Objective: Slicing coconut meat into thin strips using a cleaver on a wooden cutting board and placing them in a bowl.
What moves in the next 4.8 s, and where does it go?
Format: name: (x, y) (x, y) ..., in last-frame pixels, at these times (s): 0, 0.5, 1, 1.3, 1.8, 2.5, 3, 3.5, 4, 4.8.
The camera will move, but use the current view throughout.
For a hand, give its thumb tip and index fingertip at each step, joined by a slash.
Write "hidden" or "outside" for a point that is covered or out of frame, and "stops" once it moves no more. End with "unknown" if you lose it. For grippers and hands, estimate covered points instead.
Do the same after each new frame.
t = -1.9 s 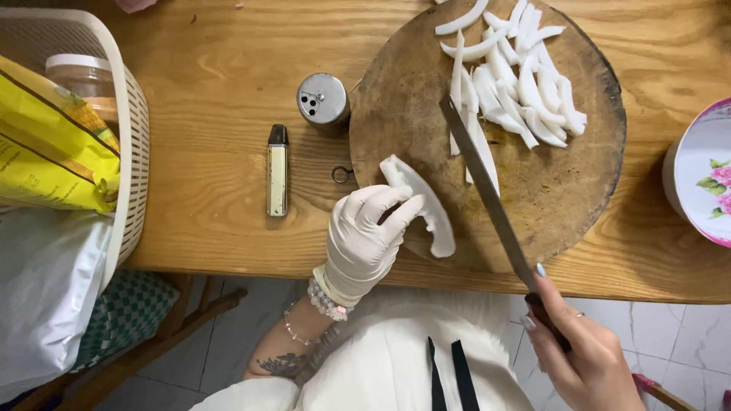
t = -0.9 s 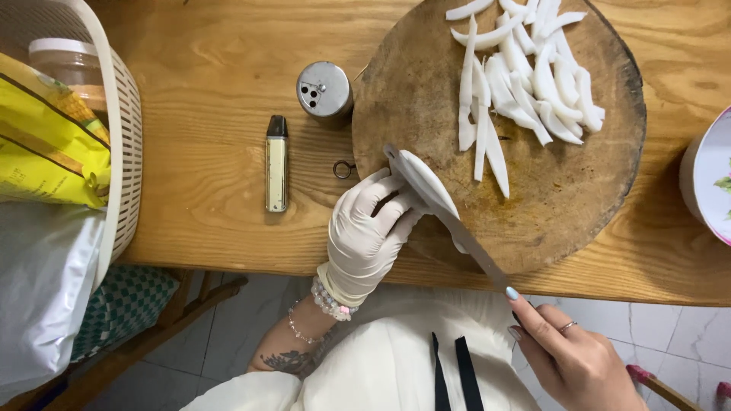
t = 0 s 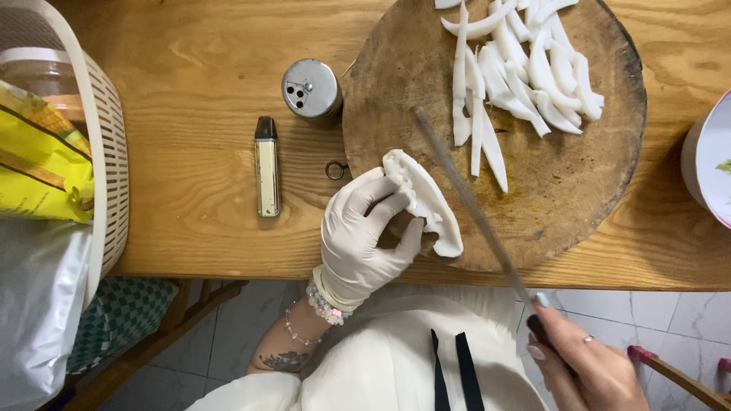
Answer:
steel cleaver with dark red handle: (480, 217) (518, 217) (564, 217) (562, 222) (598, 218) (543, 223) (575, 222) (581, 220) (476, 230) (466, 224)
long curved piece of coconut meat: (426, 202) (444, 220) (458, 173) (450, 171) (431, 216) (412, 227) (474, 172) (447, 219) (441, 222) (442, 227)
left hand: (418, 209)/(407, 195) (439, 215)/(444, 195) (463, 172)/(434, 180) (447, 175)/(440, 170) (429, 235)/(445, 223) (408, 244)/(414, 247) (445, 158)/(473, 148) (453, 245)/(458, 230) (445, 266)/(448, 236) (435, 256)/(441, 234)
right hand: (535, 349)/(536, 303) (548, 354)/(561, 309) (572, 362)/(604, 319) (574, 360)/(603, 315) (594, 359)/(629, 318) (565, 357)/(589, 317) (584, 363)/(607, 320) (586, 362)/(616, 320) (562, 339)/(554, 296) (559, 321)/(548, 283)

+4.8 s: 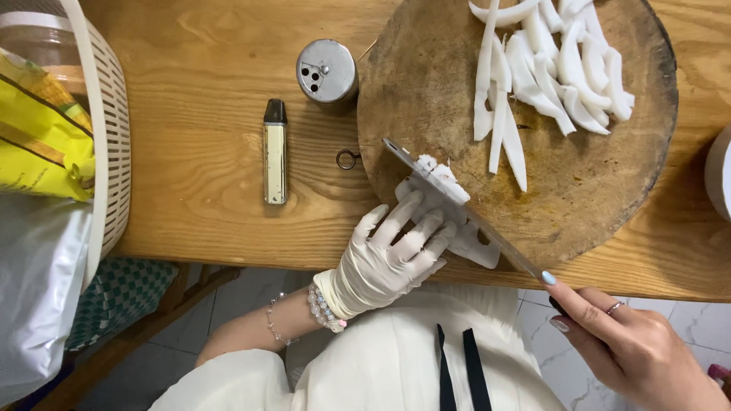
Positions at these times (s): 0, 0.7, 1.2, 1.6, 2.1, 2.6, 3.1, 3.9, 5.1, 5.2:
steel cleaver with dark red handle: (475, 219) (445, 193) (485, 193) (542, 200) outside outside (568, 225) (466, 233) (456, 222) (456, 217)
long curved piece of coconut meat: (450, 220) (453, 219) (453, 214) (460, 230) (460, 230) (460, 230) (450, 217) (444, 207) (454, 199) (453, 200)
small ragged coconut scrap: (441, 177) (441, 177) (498, 166) (532, 169) (574, 173) (730, 148) stops
left hand: (442, 251)/(451, 228) (448, 251)/(454, 227) (455, 266)/(451, 233) (519, 265)/(526, 162) (688, 205)/(703, 176) outside (454, 279)/(470, 250) (447, 271)/(450, 233) stops
right hand: (565, 323)/(558, 284) (539, 295)/(522, 253) (562, 307)/(558, 282) (616, 351)/(630, 302) (695, 382)/outside outside (595, 364)/(617, 329) (543, 343)/(540, 308) (536, 323)/(522, 293) (541, 325)/(531, 288)

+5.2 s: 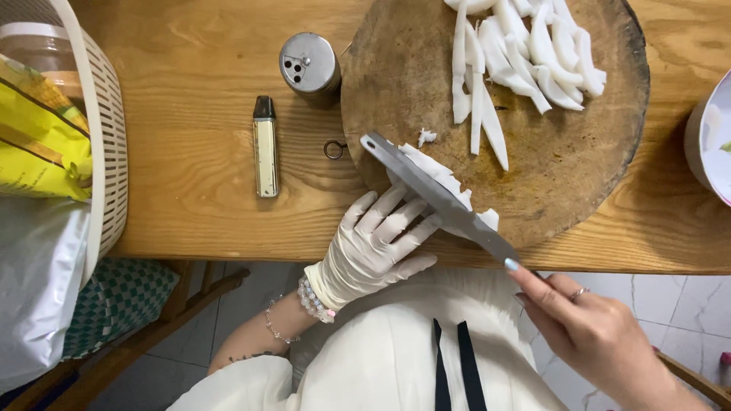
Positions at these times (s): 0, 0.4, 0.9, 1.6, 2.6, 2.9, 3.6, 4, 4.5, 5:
steel cleaver with dark red handle: (443, 203) (457, 180) (421, 155) (449, 187) (667, 174) (603, 190) (537, 203) (448, 233) stops
long curved piece of coconut meat: (439, 186) (439, 203) (437, 203) (438, 200) (438, 200) (438, 200) (438, 200) (438, 200) (462, 201) (460, 194)
jagged coconut slice: hidden (458, 166) (448, 160) (448, 160) (505, 110) (487, 46) stops
left hand: (438, 253)/(436, 216) (437, 260)/(440, 215) (437, 265)/(438, 219) (451, 266)/(439, 216) (485, 67)/(488, 79) (486, 184)/(475, 168) (419, 94)/(430, 106) (401, 176)/(430, 114) (507, 151)/(509, 89) (510, 145)/(504, 78)
right hand: (530, 303)/(517, 266) (536, 283)/(525, 233) (507, 262)/(496, 222) (534, 303)/(536, 260) (606, 326)/(669, 302) (597, 319)/(630, 296) (573, 329)/(583, 298) (534, 331)/(522, 295) (529, 324)/(513, 293) (530, 312)/(515, 282)

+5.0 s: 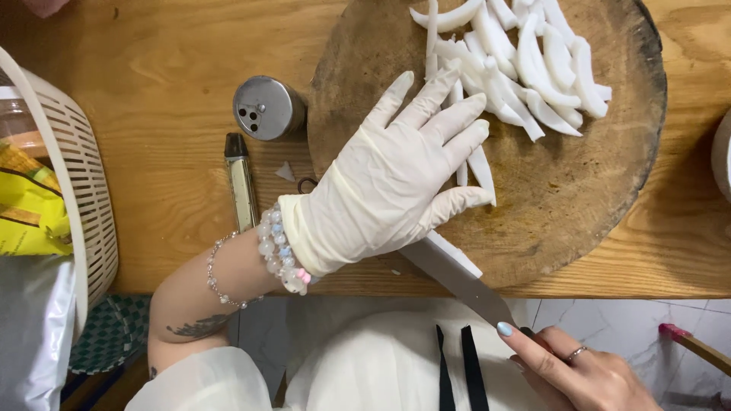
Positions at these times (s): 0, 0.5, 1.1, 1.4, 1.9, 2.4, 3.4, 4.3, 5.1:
steel cleaver with dark red handle: (443, 268) (442, 260) (438, 258) (426, 242) (414, 231) (443, 213) (577, 169) (533, 296) (599, 271)
long curved piece of coconut meat: (443, 245) (437, 242) (436, 248) (411, 250) (418, 220) (405, 238) (402, 226) (403, 236) (403, 238)
thin curled coconut strip: hidden hidden hidden hidden hidden (411, 191) (429, 202) (438, 201) (457, 217)
left hand: (493, 201)/(485, 119) (494, 176)/(508, 91) (482, 196)/(503, 106) (382, 333)/(405, 286) (429, 291)/(420, 257) (420, 312)/(423, 261) (437, 305)/(435, 244) (415, 290)/(412, 238) (392, 278)/(393, 230)
right hand: (531, 356)/(513, 328) (535, 363)/(517, 319) (521, 359)/(505, 325) (519, 353)/(501, 324) (507, 345)/(492, 314) (519, 347)/(516, 307) (592, 340)/(616, 300) (622, 410)/(618, 375) (673, 382)/(667, 361)

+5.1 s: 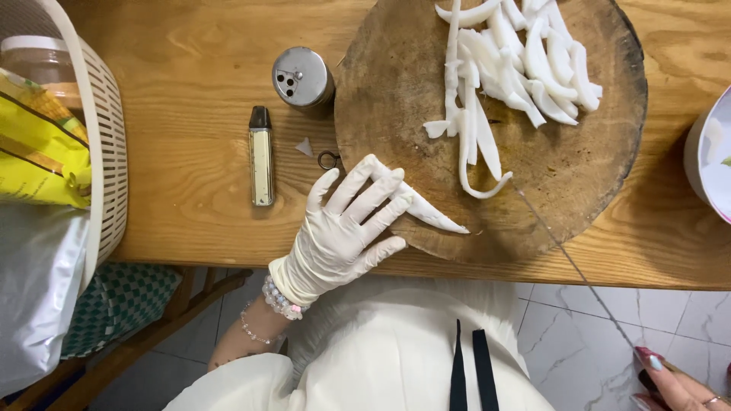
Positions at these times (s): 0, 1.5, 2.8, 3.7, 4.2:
steel cleaver with dark red handle: (580, 274) outside outside (679, 245) (673, 239)
long curved piece of coconut meat: (415, 203) (481, 138) stops
short folded chunks of coconut meat: hidden outside (649, 254) (436, 196) (439, 197)
left hand: (403, 239)/(407, 193) outside (666, 236)/(636, 236) (429, 195)/(429, 173) (443, 180)/(439, 178)
right hand: (647, 378)/(642, 358) outside (691, 403)/outside (587, 362)/(651, 359) (582, 356)/(647, 354)

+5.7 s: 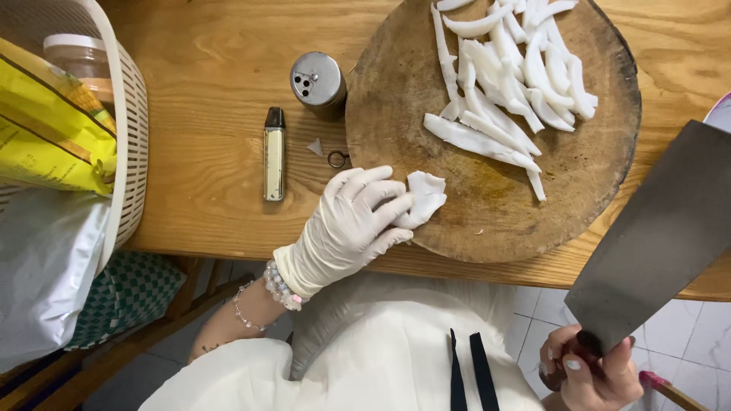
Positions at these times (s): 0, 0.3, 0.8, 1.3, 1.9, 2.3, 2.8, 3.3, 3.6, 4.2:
steel cleaver with dark red handle: (653, 237) (652, 240) (653, 242) (654, 241) (650, 241) (640, 238) (614, 233) (619, 232) (618, 231) (501, 225)
short folded chunks of coconut meat: (421, 198) (426, 187) (437, 178) (450, 163) (455, 195) (445, 205) (443, 205) (443, 207) (445, 206) (438, 205)
left hand: (414, 232)/(409, 197) (414, 218)/(439, 199) (421, 157)/(446, 133) (456, 176)/(454, 168) (441, 246)/(471, 214) (432, 232)/(438, 194) (427, 209)/(427, 152) (425, 196)/(437, 180) (425, 200)/(429, 185) (421, 237)/(425, 190)
right hand: (572, 356)/(629, 348) (573, 355)/(632, 350) (572, 357)/(632, 353) (574, 357)/(634, 355) (573, 355)/(632, 350) (565, 353)/(619, 345) (555, 350)/(611, 331) (556, 348)/(609, 333) (555, 348)/(607, 332) (519, 346)/(540, 310)

